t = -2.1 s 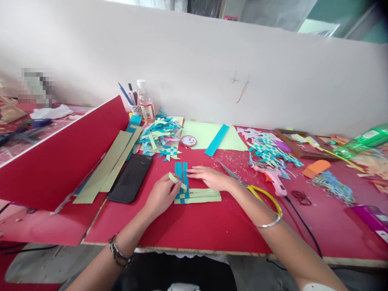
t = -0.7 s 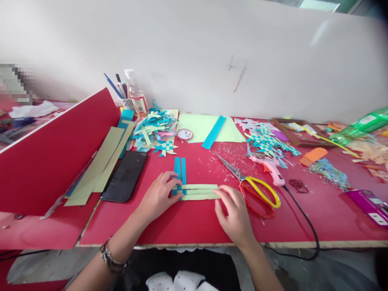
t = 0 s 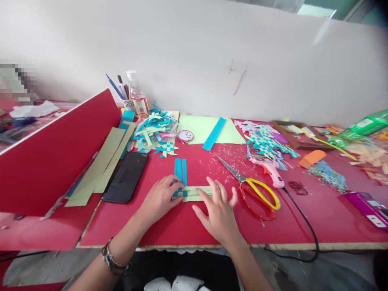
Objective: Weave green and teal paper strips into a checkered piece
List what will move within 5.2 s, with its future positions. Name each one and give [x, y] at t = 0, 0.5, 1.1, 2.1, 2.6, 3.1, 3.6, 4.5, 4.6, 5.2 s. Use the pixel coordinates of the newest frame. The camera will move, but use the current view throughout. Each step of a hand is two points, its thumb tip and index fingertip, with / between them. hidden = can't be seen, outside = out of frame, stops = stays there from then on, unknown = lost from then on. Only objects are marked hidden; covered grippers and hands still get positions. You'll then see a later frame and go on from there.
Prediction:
left hand: [182, 196]/[183, 189] [182, 196]/[183, 189] [184, 196]/[187, 189] [184, 201]/[188, 191] [180, 199]/[181, 185] [180, 199]/[184, 185] [183, 199]/[186, 183] [182, 199]/[186, 183] [182, 199]/[185, 185] [187, 202]/[182, 190]
right hand: [197, 204]/[198, 190] [206, 200]/[208, 189] [215, 199]/[212, 188] [209, 197]/[206, 186] [195, 201]/[193, 187] [190, 201]/[187, 187] [189, 203]/[187, 187] [200, 201]/[195, 185] [199, 202]/[196, 190] [196, 196]/[198, 201]

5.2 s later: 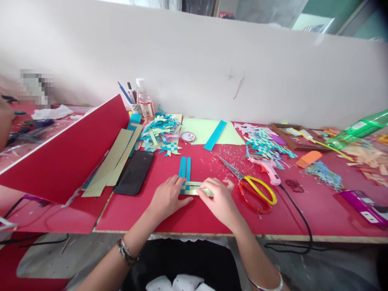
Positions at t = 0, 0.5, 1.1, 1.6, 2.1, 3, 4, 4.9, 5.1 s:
pink hot glue gun: [266, 167] [267, 166] [257, 170] [220, 185] [220, 186] [237, 186] [251, 188] [274, 171] [275, 174]
left hand: [190, 196]/[185, 185] [185, 182]/[179, 191] [184, 182]/[181, 194] [182, 181]/[182, 193] [182, 180]/[182, 194] [182, 180]/[182, 192] [182, 180]/[182, 194] [189, 198]/[189, 195] [185, 200]/[190, 194]
right hand: [198, 189]/[200, 194] [258, 168]/[265, 167] [250, 184]/[264, 177] [225, 199]/[230, 188] [228, 198]/[230, 188] [244, 201]/[245, 189] [257, 203]/[258, 191] [273, 180]/[283, 178] [271, 179]/[275, 173]

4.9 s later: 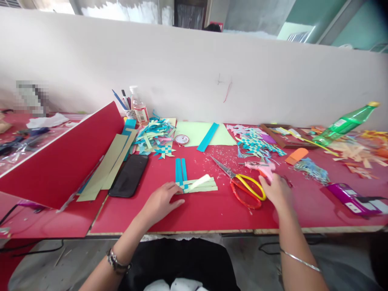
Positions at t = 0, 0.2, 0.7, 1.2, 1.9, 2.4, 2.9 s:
right hand: [263, 177]/[273, 175] [260, 176]/[264, 170] [197, 204]/[189, 192] [198, 203]/[190, 190] [213, 201]/[205, 190] [219, 201]/[212, 190] [219, 199]/[213, 190]

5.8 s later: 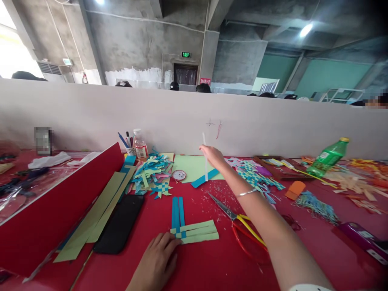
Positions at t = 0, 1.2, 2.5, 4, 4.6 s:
pink hot glue gun: hidden [245, 191] [192, 194] [190, 201] [187, 201]
long translucent glue stick: [206, 157] [272, 222] [319, 226] [291, 211] [269, 203]
left hand: [172, 253]/[182, 243] [217, 241]/[218, 227] [196, 209]/[203, 220] [206, 225]/[208, 230] [207, 221]/[206, 236]
right hand: [204, 153]/[201, 152] [254, 219]/[258, 222] [306, 207]/[299, 213] [239, 202]/[238, 197] [222, 196]/[222, 197]

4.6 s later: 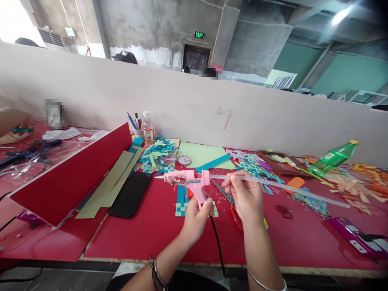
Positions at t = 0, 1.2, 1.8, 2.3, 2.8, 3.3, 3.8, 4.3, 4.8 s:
green and teal woven paper piece: [186, 205] [192, 202] [191, 202] [191, 202] [192, 205] [190, 212] [190, 215] [193, 211] [192, 211]
pink hot glue gun: [193, 181] [227, 172] [225, 169] [230, 171] [233, 175] [228, 176] [226, 175] [226, 177] [220, 180]
long translucent glue stick: [276, 184] [285, 171] [289, 176] [285, 179] [288, 184] [281, 181] [263, 175] [264, 178] [238, 170]
left hand: [213, 198]/[210, 210] [205, 220]/[209, 214] [201, 214]/[203, 209] [203, 206]/[202, 209] [188, 201]/[189, 199] [180, 195]/[182, 191] [180, 187]/[179, 186] [181, 189]/[180, 190] [185, 227]/[190, 226]
right hand: [231, 177]/[230, 178] [228, 176]/[225, 179] [227, 173]/[225, 178] [231, 175]/[229, 180] [235, 179]/[232, 182] [229, 178]/[227, 183] [228, 177]/[224, 180] [229, 178]/[225, 184] [216, 193]/[220, 182]

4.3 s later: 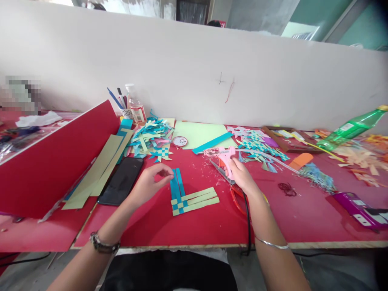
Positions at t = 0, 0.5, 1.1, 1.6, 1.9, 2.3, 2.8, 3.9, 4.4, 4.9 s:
pink hot glue gun: [225, 158] [218, 161] [201, 178] [200, 179] [201, 180] [201, 181] [200, 180] [196, 172] [194, 168] [192, 166]
long translucent glue stick: [269, 157] [239, 149] [214, 156] [214, 153] [216, 147] [215, 148] [214, 148] [214, 144] [213, 141] [212, 140]
left hand: [172, 175]/[172, 176] [177, 216]/[182, 215] [182, 231]/[190, 232] [182, 233]/[190, 233] [183, 238]/[193, 237] [183, 236]/[193, 235] [184, 239]/[193, 239] [183, 229]/[191, 229] stops
right hand: [228, 158]/[224, 165] [213, 176]/[218, 164] [206, 190]/[209, 181] [210, 191]/[211, 185] [210, 192]/[211, 186] [211, 192]/[212, 187] [211, 191]/[211, 186] [206, 181]/[203, 176] [203, 177]/[203, 174] [201, 173]/[200, 171]

